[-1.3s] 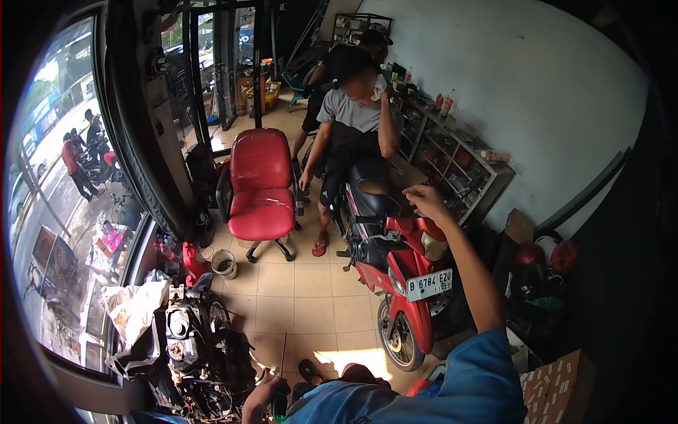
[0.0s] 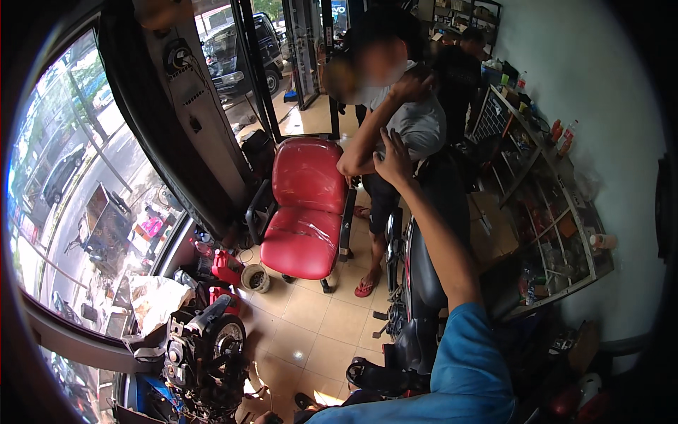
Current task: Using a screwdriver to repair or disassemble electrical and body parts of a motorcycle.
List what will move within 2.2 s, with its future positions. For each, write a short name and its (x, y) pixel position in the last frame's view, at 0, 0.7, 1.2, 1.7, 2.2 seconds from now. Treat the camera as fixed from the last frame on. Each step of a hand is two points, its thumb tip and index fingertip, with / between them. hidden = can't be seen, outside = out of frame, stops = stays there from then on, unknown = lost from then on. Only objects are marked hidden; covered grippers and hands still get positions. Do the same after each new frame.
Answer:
left hand: (265, 407)/(273, 418) outside (270, 409)/(271, 416) (275, 423)/outside outside
right hand: (379, 152)/(387, 126) (404, 68)/(413, 65) (391, 66)/(396, 62) (367, 161)/(366, 148) (335, 337)/(332, 316)

